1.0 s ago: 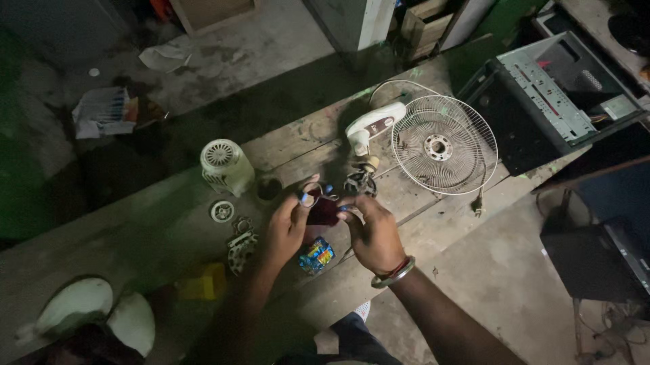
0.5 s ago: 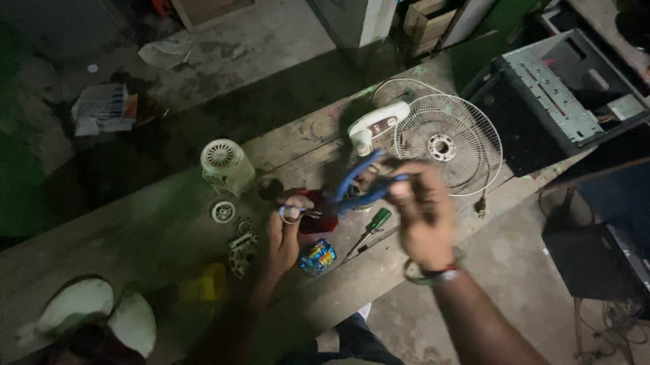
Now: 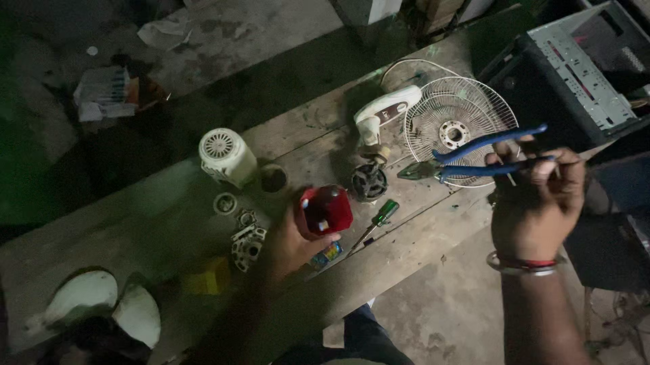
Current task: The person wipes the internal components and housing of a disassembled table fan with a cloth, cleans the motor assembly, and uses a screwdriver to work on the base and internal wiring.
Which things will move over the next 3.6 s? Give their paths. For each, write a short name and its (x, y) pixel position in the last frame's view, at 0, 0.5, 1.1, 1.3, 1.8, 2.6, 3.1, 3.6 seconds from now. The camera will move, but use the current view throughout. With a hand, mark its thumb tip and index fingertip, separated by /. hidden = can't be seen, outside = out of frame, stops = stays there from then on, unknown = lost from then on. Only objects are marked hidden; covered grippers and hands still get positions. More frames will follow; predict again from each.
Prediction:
red plastic tool container: (324, 212) (373, 166) (403, 149) (397, 154) (313, 177) (112, 225) (110, 226) (116, 232)
blue-handled pliers: (470, 160) (435, 206) (435, 211) (435, 209) (420, 212) (424, 213) (437, 217) (452, 215)
left hand: (337, 240)/(316, 193) (365, 191)/(360, 136) (378, 167)/(377, 115) (373, 162)/(374, 120) (339, 199)/(286, 130) (72, 237)/(81, 216) (106, 218)/(55, 222) (247, 239)/(205, 238)
right hand: (545, 161)/(544, 157) (450, 203)/(459, 198) (436, 206)/(445, 201) (432, 209)/(439, 204) (414, 217)/(419, 212) (421, 216)/(423, 215) (433, 215)/(435, 217) (474, 216)/(470, 215)

